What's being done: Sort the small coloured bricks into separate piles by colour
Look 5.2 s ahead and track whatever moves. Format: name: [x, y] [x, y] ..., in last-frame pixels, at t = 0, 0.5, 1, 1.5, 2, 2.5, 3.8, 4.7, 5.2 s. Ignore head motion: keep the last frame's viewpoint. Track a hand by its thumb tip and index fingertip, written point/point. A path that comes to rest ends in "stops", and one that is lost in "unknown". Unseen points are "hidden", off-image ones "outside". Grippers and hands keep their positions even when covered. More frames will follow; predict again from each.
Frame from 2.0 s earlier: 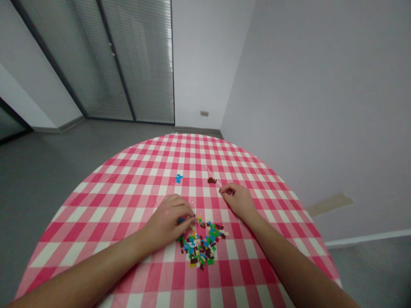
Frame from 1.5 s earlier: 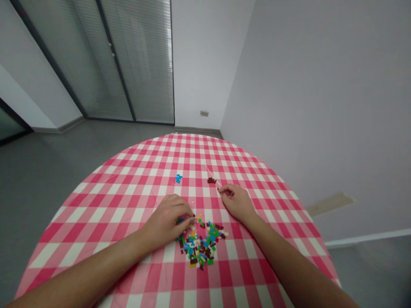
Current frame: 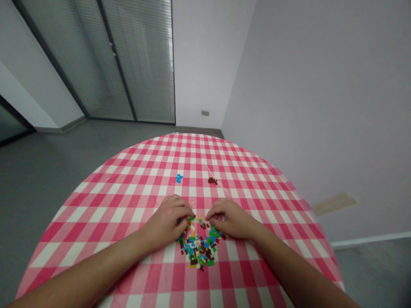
small brown brick: [204, 226] [203, 226] [202, 217] [199, 220] [199, 219] [199, 218] [219, 194] [218, 190] [216, 184]
left hand: [185, 217]/[196, 220] [184, 218]/[196, 221] [196, 220]/[197, 221] [196, 220]/[198, 220] [196, 220]/[199, 221] [196, 217]/[199, 220] [194, 215]/[197, 217] unknown
right hand: [212, 221]/[204, 225] [207, 227]/[204, 232] [204, 220]/[203, 220] [199, 221]/[203, 216] [199, 219]/[203, 216] [198, 220]/[204, 216] [221, 197]/[220, 197] [225, 195]/[218, 193] [222, 197]/[215, 193]

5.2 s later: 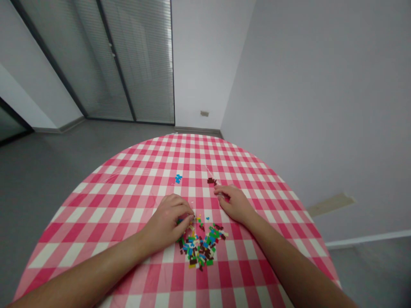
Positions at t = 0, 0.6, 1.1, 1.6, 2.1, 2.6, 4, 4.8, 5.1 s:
small brown brick: hidden [216, 226] [216, 226] [216, 226] [215, 224] [207, 218] [197, 218] [214, 195] [217, 191]
right hand: [221, 197]/[214, 193] [220, 196]/[212, 193] [218, 196]/[211, 193] [212, 205]/[209, 205] [220, 221]/[214, 225] [212, 219]/[208, 222] [198, 220]/[197, 222] [215, 198]/[212, 197] [220, 192]/[216, 191]

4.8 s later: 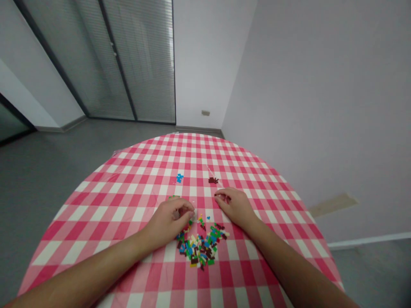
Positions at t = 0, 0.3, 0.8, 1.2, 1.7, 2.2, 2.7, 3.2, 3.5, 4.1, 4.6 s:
small brown brick: [215, 195] [218, 191] [218, 190] [215, 185] [215, 183] hidden hidden hidden hidden hidden hidden
left hand: [191, 211]/[194, 214] [189, 211]/[192, 215] [188, 210]/[190, 214] [189, 210]/[190, 214] [189, 211]/[191, 215] [189, 212]/[191, 217] [189, 212]/[191, 217] [189, 212]/[191, 217] [189, 212]/[191, 217] [190, 214]/[193, 218] [194, 220]/[199, 224]
right hand: [217, 198]/[214, 197] [222, 192]/[218, 190] [225, 196]/[218, 192] [223, 194]/[216, 187] [223, 195]/[215, 185] [215, 203]/[210, 203] [207, 226]/[205, 230] [207, 231]/[204, 230] [208, 231]/[203, 231] [208, 230]/[206, 230] [199, 226]/[204, 224]

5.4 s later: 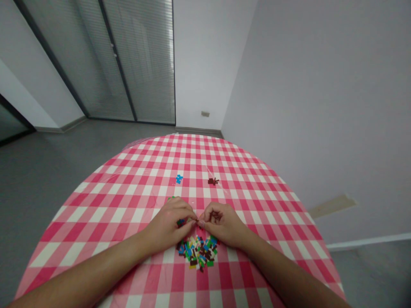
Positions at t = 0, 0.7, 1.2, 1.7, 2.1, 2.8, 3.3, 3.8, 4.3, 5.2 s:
small brown brick: [197, 222] [197, 221] [213, 199] [216, 194] [216, 194] [216, 193] [217, 194] [217, 192] [216, 191] [214, 185]
small green brick: hidden hidden hidden hidden hidden hidden hidden [187, 210] [170, 198] [170, 200]
left hand: [193, 221]/[197, 224] [194, 220]/[196, 224] [192, 219]/[195, 223] [191, 218]/[193, 222] [190, 217]/[192, 221] [190, 218]/[192, 221] [191, 217]/[192, 221] [184, 210]/[187, 214] [169, 194]/[169, 199] [173, 232]/[164, 238]
right hand: [198, 224]/[205, 224] [203, 225]/[203, 226] [218, 203]/[216, 203] [221, 196]/[219, 195] [221, 197]/[215, 194] [219, 192]/[217, 194] [219, 194]/[217, 196] [219, 193]/[219, 194] [219, 195]/[214, 193] [220, 194]/[214, 187]

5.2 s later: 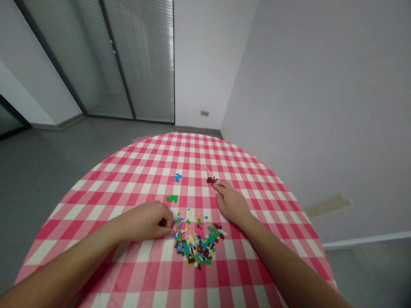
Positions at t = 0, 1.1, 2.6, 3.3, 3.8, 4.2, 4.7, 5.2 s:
small brown brick: [222, 236] [220, 234] [217, 193] [216, 191] [215, 185] [215, 184] hidden hidden
left hand: [171, 231]/[162, 236] [180, 249]/[167, 241] [184, 242]/[166, 239] [183, 241]/[166, 240] [183, 241]/[165, 239] [183, 241]/[165, 239] [184, 239]/[166, 238] [185, 237]/[165, 237]
right hand: [218, 193]/[212, 186] [225, 237]/[217, 235] [221, 195]/[217, 196] [223, 197]/[214, 197] [221, 194]/[213, 187] [221, 195]/[213, 191] [218, 200]/[211, 197] [214, 216]/[208, 218]

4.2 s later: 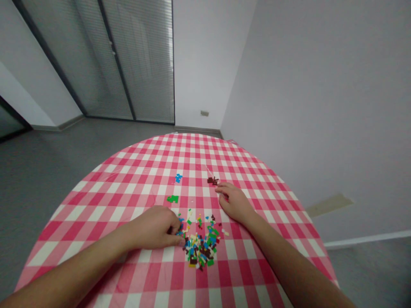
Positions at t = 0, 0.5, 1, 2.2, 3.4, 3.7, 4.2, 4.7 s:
small brown brick: [213, 218] [213, 218] [212, 216] [218, 196] [217, 191] stops
right hand: [222, 195]/[214, 191] [219, 200]/[212, 197] [215, 216]/[209, 218] [222, 198]/[217, 197] [225, 197]/[214, 191] [225, 197]/[215, 194] [226, 197]/[217, 192] [225, 196]/[217, 188]

